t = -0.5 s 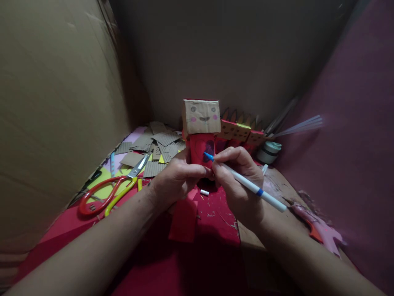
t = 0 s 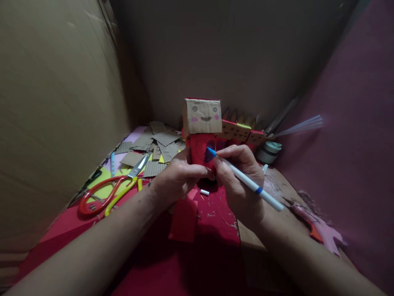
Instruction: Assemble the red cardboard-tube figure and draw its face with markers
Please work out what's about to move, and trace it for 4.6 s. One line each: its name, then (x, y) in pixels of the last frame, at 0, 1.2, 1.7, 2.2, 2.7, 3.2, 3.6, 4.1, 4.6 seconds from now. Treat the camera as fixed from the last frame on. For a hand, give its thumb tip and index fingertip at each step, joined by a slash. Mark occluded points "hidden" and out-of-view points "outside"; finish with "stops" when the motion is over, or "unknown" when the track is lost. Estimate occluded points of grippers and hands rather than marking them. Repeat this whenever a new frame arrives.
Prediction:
left hand: (217, 175)/(215, 160) (217, 174)/(216, 159) (217, 173)/(216, 161) (217, 174)/(216, 161) (217, 174)/(216, 162) (216, 175)/(213, 164) (214, 171)/(210, 157) (217, 169)/(215, 155) (217, 167)/(213, 157)
right hand: (216, 161)/(220, 161) (215, 169)/(218, 169) (214, 170)/(217, 169) (215, 172)/(217, 171) (214, 172)/(218, 172) (212, 170)/(214, 170) (214, 171)/(217, 170) (216, 166)/(216, 163) (216, 164)/(219, 162)

